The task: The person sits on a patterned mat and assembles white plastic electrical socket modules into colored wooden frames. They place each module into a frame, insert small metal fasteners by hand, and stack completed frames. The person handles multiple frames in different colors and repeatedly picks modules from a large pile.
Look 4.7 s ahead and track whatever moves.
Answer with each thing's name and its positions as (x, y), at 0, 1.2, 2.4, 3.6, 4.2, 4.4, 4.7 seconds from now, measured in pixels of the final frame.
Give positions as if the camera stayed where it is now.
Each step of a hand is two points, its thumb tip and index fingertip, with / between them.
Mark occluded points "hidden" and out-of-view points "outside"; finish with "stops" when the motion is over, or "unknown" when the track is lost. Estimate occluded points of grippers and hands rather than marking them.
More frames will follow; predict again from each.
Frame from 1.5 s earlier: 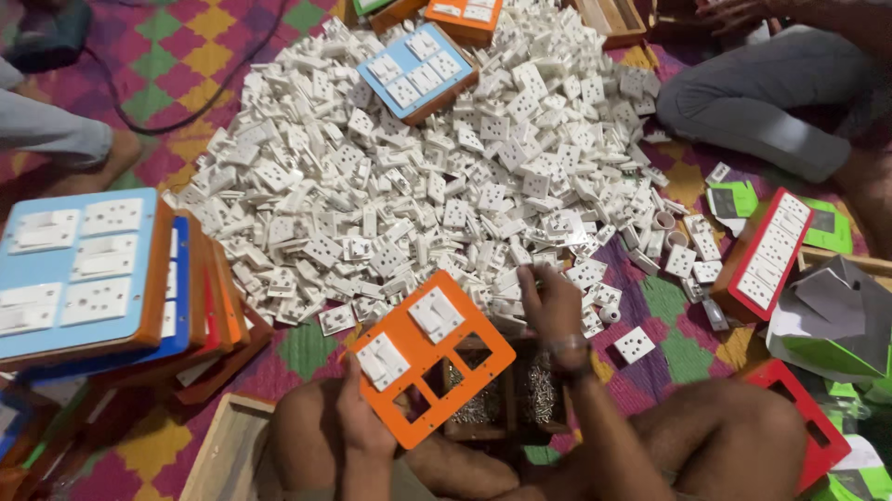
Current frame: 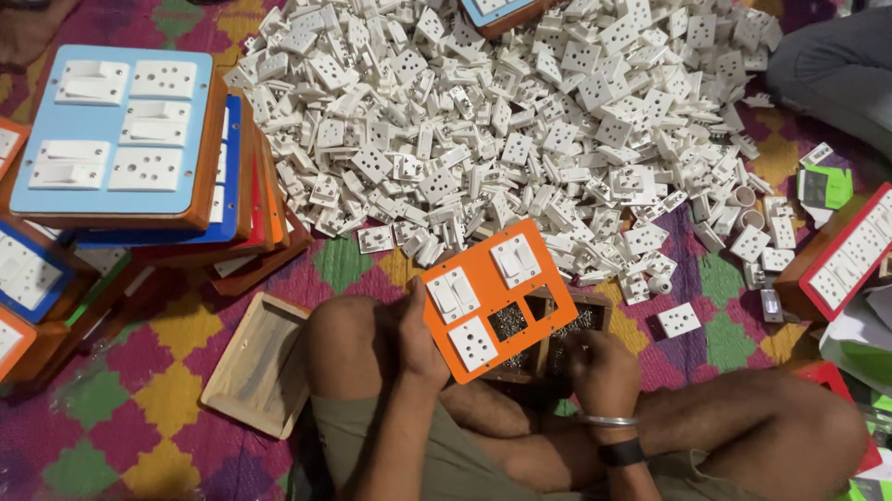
orange switchboard faceplate: (495, 299) (509, 297) (503, 303) (519, 299) (555, 287) (521, 258) (463, 235)
white five-pin socket module: (472, 344) (488, 345) (487, 345) (499, 346) (485, 301) (480, 286) (434, 265)
left hand: (415, 282)/(453, 260) (418, 296)/(457, 265) (426, 290)/(460, 264) (435, 286)/(477, 264) (505, 338)/(519, 301) (468, 315)/(460, 283) (431, 289)/(423, 272)
right hand: (577, 346)/(575, 339) (504, 365)/(521, 365) (575, 353)/(575, 334) (568, 331)/(580, 320) (574, 259)/(589, 248) (537, 261)/(551, 245) (508, 355)/(503, 343)

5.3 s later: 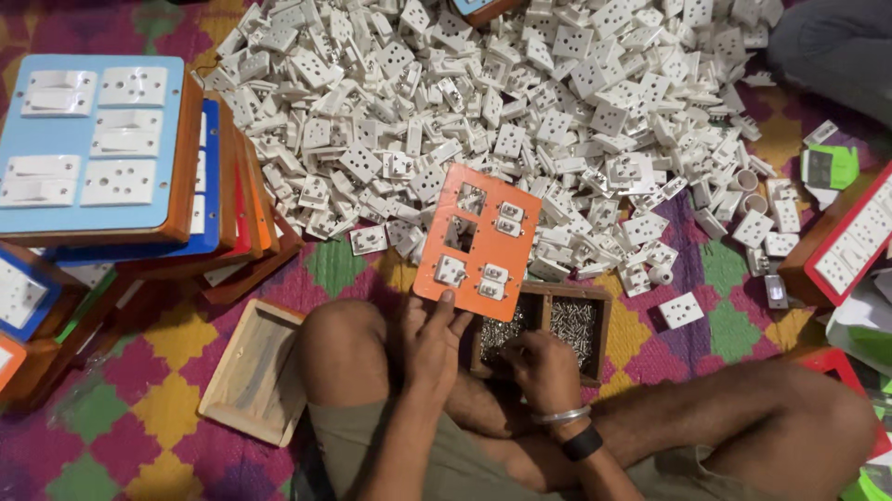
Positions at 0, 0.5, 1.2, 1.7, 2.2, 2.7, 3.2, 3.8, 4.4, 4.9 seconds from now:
orange switchboard faceplate: (477, 242) (515, 255) (515, 256) (510, 258) (511, 256) (509, 257) (513, 258) stops
white five-pin socket module: (449, 271) (486, 286) stops
left hand: (448, 295)/(438, 275) (484, 310)/(478, 291) (485, 310)/(478, 288) (480, 315)/(470, 295) (484, 314)/(474, 292) (483, 315)/(474, 294) (488, 315)/(479, 290) (490, 315)/(483, 288) (491, 317)/(482, 293) (488, 321)/(477, 298)
right hand: (509, 352)/(511, 348) (515, 294)/(518, 289) (505, 297)/(514, 293) (499, 308)/(510, 298) (510, 310)/(514, 299) (513, 300)/(515, 298) (511, 299)/(517, 292) (508, 305)/(513, 294) stops

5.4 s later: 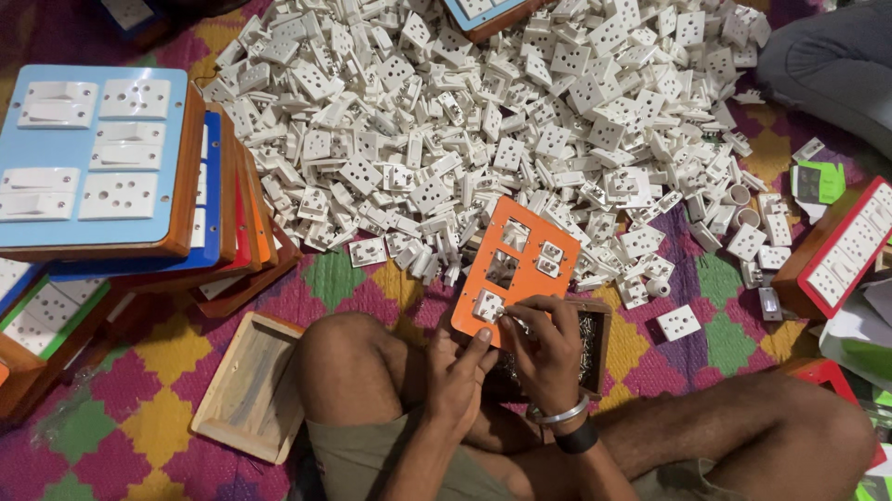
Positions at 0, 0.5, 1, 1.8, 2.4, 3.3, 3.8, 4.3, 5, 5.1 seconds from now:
orange switchboard faceplate: (514, 273) (516, 273) (512, 273) (511, 271) (460, 247) (498, 261) (554, 297) (553, 299) (549, 298) (557, 303)
white five-pin socket module: (488, 306) (489, 306) (484, 305) (482, 304) (434, 284) (471, 293) (520, 326) hidden hidden hidden
left hand: (485, 334)/(471, 310) (488, 332)/(477, 310) (482, 331)/(471, 312) (481, 330)/(471, 306) (437, 308)/(425, 285) (468, 322)/(454, 291) (516, 349)/(514, 313) (517, 354)/(517, 316) (512, 351)/(516, 315) (515, 359)/(518, 320)
right hand: (506, 321)/(512, 308) (502, 326)/(515, 314) (496, 331)/(513, 317) (495, 331)/(514, 309) (520, 334)/(527, 328) (537, 345)/(528, 326) (538, 327)/(537, 315) (532, 329)/(530, 320) (526, 326)/(534, 321) (538, 315)/(545, 314)

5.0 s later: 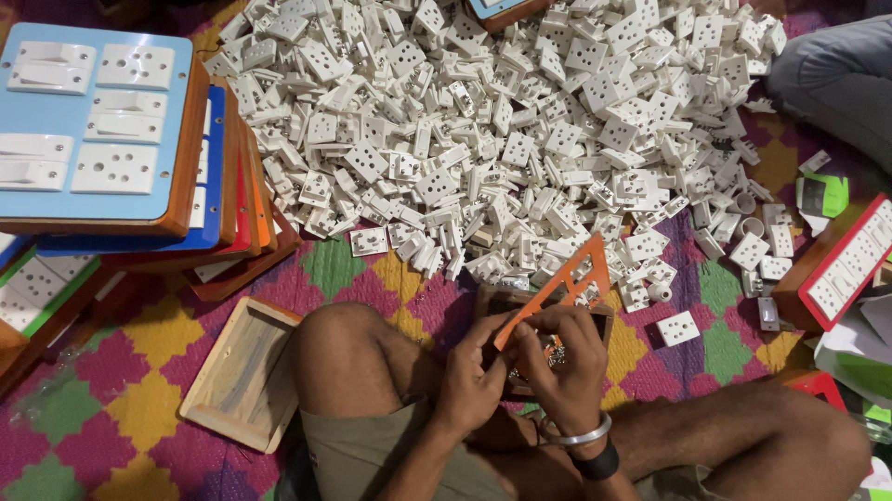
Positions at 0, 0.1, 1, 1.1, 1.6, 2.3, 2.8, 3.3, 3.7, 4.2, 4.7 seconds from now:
orange switchboard faceplate: (553, 298) (561, 303) (518, 287) (468, 299) (439, 285) (457, 285) (503, 303) (492, 302) (483, 300) (484, 300) (493, 303)
white five-pin socket module: hidden hidden (488, 323) (444, 340) (420, 325) (441, 325) (481, 344) (470, 343) (462, 336) (464, 338) (473, 345)
white rocker switch module: hidden hidden hidden hidden hidden (570, 240) (533, 337) (503, 330) (490, 322) (494, 324) (499, 330)
white rocker switch module: hidden hidden hidden hidden hidden hidden hidden hidden hidden (572, 282) (521, 324)
left hand: (513, 350)/(519, 313) (515, 357)/(520, 318) (424, 310)/(413, 262) (376, 288)/(421, 260) (365, 282)/(405, 257) (388, 286)/(427, 262) (439, 298)/(464, 280) (424, 295)/(459, 276) (417, 292)/(441, 270) (418, 295)/(448, 272) (423, 301)/(458, 278)
right hand: (529, 325)/(538, 320) (542, 314)/(548, 314) (569, 319)/(566, 302) (525, 329)/(515, 319) (612, 264)/(617, 233) (566, 250)/(577, 236) (541, 344)/(540, 312) (537, 312)/(539, 298) (567, 176)/(558, 151) (592, 287)/(587, 285) (535, 332)/(536, 344)

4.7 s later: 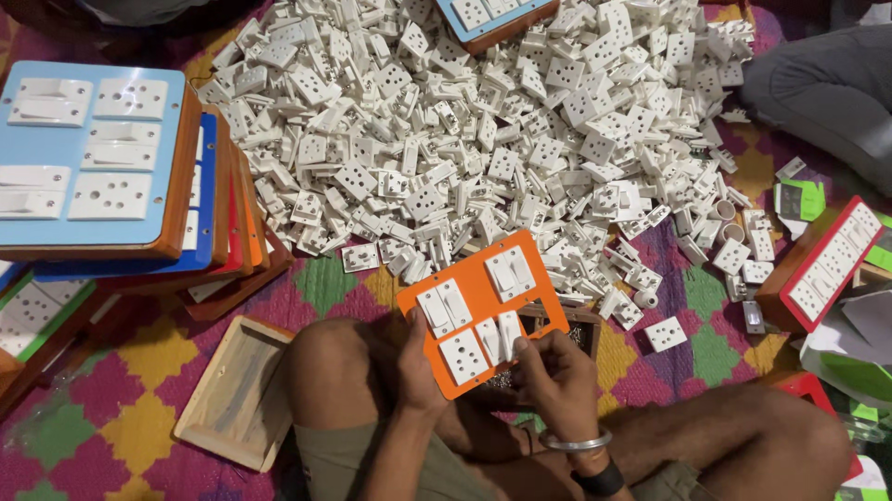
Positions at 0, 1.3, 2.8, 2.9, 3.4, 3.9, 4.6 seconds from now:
orange switchboard faceplate: (482, 315) (465, 305) (488, 318) (488, 319) (490, 321) (490, 316) (466, 302)
white five-pin socket module: (464, 356) (446, 349) (469, 359) (469, 360) (471, 361) (469, 361) (450, 346)
white rocker switch module: (510, 334) (492, 323) (513, 337) (513, 337) (515, 341) (514, 336) (494, 320)
left hand: (414, 315)/(447, 291) (393, 306)/(427, 278) (423, 313)/(460, 291) (424, 314)/(458, 293) (427, 316)/(468, 296) (418, 314)/(456, 288) (394, 307)/(425, 278)
right hand: (524, 342)/(526, 353) (550, 367)/(551, 357) (540, 369)/(535, 357) (541, 368)/(535, 355) (529, 364)/(531, 361) (532, 354)/(530, 356) (552, 364)/(555, 356)

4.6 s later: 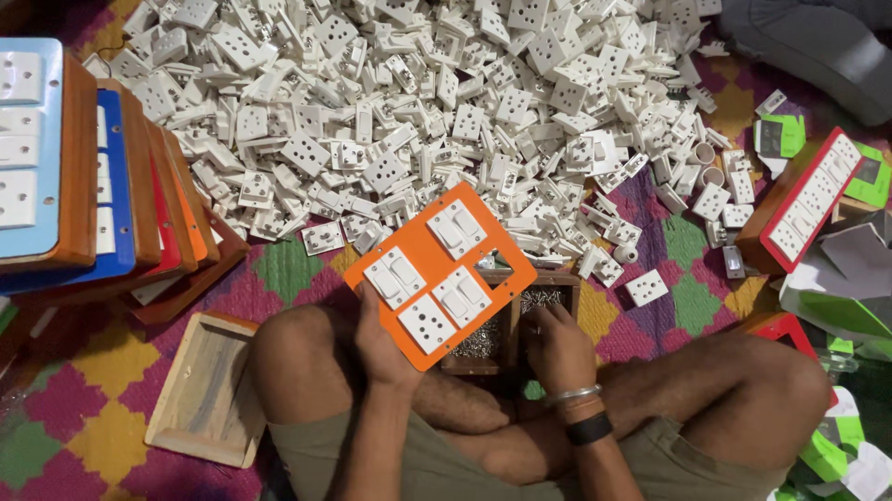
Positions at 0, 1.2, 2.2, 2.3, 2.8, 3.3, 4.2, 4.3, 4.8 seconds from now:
orange switchboard faceplate: (439, 276) (469, 290) (462, 289) (445, 284) (437, 279) (487, 303) (436, 278) (432, 277) (452, 287)
white five-pin socket module: (426, 323) (456, 334) (447, 336) (434, 332) (426, 325) (466, 346) (424, 325) (420, 324) (438, 329)
white rocker switch module: (453, 303) (480, 315) (474, 315) (460, 310) (451, 303) (495, 332) (450, 303) (446, 302) (465, 311)
white rocker switch module: (470, 291) (496, 305) (491, 303) (477, 298) (468, 292) (511, 324) (466, 292) (463, 290) (480, 300)
left hand: (362, 288)/(394, 254) (401, 293)/(445, 269) (384, 298)/(427, 266) (367, 299)/(407, 261) (365, 291)/(400, 260) (424, 296)/(462, 277) (364, 290)/(400, 259) (358, 288)/(393, 255) (385, 289)/(418, 261)
right hand: (535, 329)/(537, 319) (503, 339)/(495, 330) (492, 338)/(513, 336) (504, 327)/(510, 322) (539, 319)/(542, 311) (528, 320)/(524, 310) (547, 320)/(559, 311) (534, 330)/(538, 312) (553, 318)/(558, 316)

